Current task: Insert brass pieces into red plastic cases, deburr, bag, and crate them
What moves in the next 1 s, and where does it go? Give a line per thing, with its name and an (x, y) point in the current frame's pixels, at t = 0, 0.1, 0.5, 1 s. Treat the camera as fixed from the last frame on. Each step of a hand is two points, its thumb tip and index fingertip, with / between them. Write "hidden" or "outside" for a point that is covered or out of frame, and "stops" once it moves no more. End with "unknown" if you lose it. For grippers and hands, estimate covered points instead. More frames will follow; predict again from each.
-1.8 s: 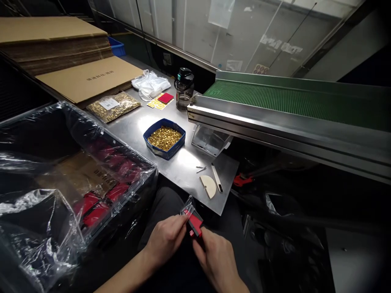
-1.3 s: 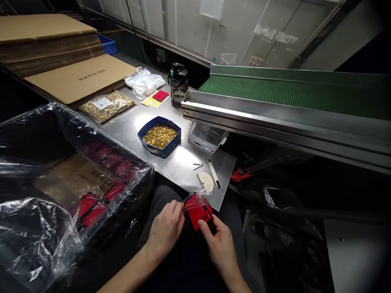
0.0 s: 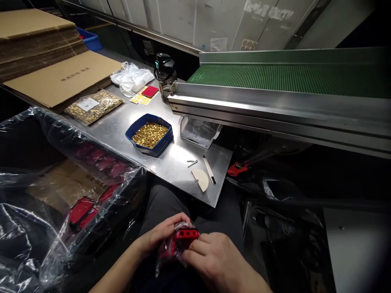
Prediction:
small clear plastic bag: (171, 247) (172, 247) (179, 245) (180, 240)
left hand: (175, 228)/(190, 227) (177, 240)/(193, 221) (184, 239)/(192, 226) (183, 222)/(193, 226)
right hand: (187, 263)/(183, 262) (189, 263)/(188, 264) (192, 263)/(187, 267) (193, 231)/(190, 230)

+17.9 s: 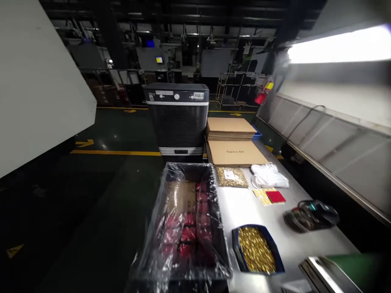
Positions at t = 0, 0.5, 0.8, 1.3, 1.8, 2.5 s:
large clear plastic crate liner: (183, 224) (181, 215) (170, 215) (153, 199) (152, 201) (172, 215)
left hand: (238, 270)/(236, 265) (149, 209)/(148, 214) (126, 196)/(128, 201) (105, 157)/(104, 167) (115, 167)/(120, 167) (146, 189)/(140, 191)

